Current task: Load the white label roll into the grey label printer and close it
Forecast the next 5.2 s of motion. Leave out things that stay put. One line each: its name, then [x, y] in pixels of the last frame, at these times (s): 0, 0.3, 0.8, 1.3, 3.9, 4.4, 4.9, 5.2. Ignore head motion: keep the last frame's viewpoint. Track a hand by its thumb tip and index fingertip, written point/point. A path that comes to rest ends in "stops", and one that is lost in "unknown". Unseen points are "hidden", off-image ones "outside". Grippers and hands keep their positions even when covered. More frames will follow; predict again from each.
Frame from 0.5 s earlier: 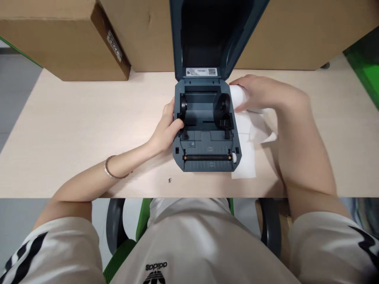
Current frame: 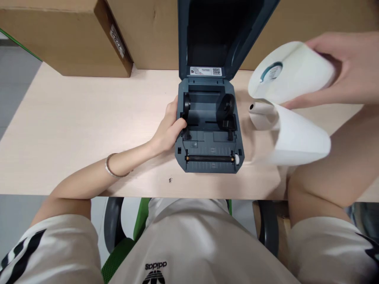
large white label roll: [291, 75] [225, 97] [211, 106] [207, 111] hidden hidden [207, 110] [207, 110]
grey label printer's hinged lid: [216, 33] [216, 33] [216, 33] [216, 33] [217, 119] [216, 117] [234, 25] [217, 32]
left hand: [184, 123]/[189, 99] [185, 123]/[190, 97] [183, 122]/[187, 97] [182, 123]/[187, 96] [177, 88]/[200, 99] [181, 97]/[197, 102] [189, 117]/[186, 99] [185, 121]/[187, 99]
right hand: [268, 100]/[274, 65] [221, 119]/[214, 82] [216, 121]/[204, 97] [209, 123]/[201, 104] [246, 143]/[212, 93] [237, 130]/[228, 57] [253, 44]/[232, 65] [242, 65]/[252, 69]

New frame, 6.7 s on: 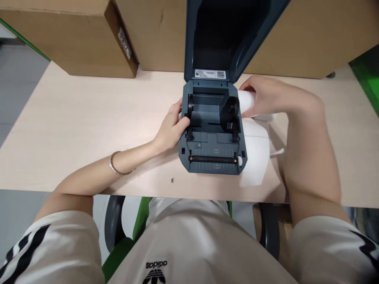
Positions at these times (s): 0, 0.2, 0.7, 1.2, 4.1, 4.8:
small white paper roll: hidden hidden hidden [295, 112] hidden [208, 115]
grey label printer's hinged lid: [225, 35] [225, 35] [225, 35] [225, 35] [220, 120] [259, 40]
left hand: [188, 120]/[192, 100] [188, 121]/[191, 101] [187, 120]/[188, 100] [187, 120]/[188, 99] [189, 101]/[205, 101] [190, 106]/[195, 100]

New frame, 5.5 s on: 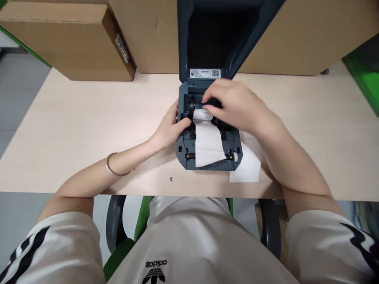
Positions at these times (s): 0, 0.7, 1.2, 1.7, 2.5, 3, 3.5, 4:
large white label roll: [247, 106] [247, 106] [247, 106] [244, 105] [212, 110] [202, 110] [202, 111] [200, 111]
small white paper roll: [203, 115] [231, 112] [267, 108] hidden hidden hidden hidden hidden
right hand: [207, 106]/[204, 105] [221, 127]/[222, 107] [254, 108]/[260, 104] [244, 113]/[235, 100] [214, 130]/[202, 94] [211, 127]/[191, 95] [211, 127]/[192, 94] [205, 124]/[194, 102]

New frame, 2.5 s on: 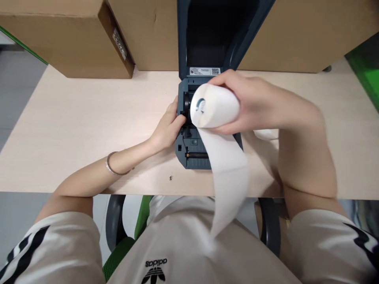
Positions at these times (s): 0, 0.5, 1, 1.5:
right hand: [214, 128]/[202, 92] [212, 125]/[191, 93] [211, 125]/[192, 92] [205, 123]/[194, 100]

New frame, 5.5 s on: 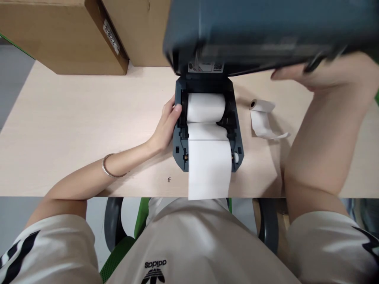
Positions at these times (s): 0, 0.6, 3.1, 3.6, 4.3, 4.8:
small white paper roll: [262, 106] [262, 106] [262, 106] [271, 106] [217, 102] [199, 112]
grey label printer's hinged lid: [249, 32] [214, 32] stops
left hand: [179, 102]/[187, 97] [183, 122]/[182, 97] [185, 118]/[183, 96] stops
right hand: [257, 67]/[249, 45] [241, 60]/[252, 68] [266, 94]/[258, 94] [265, 106]/[268, 104] [209, 105]/[207, 97] [207, 109]/[194, 102]

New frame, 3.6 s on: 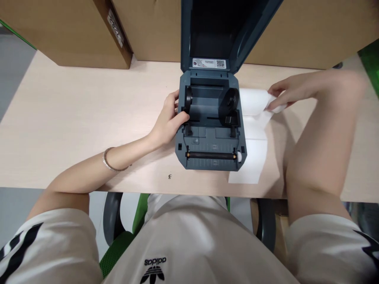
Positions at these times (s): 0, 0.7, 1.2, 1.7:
small white paper roll: [277, 105] [226, 97] [204, 109] [206, 110]
right hand: [269, 106]/[272, 105] [213, 103]/[211, 95] [210, 107]/[197, 100] [200, 135]/[188, 128]

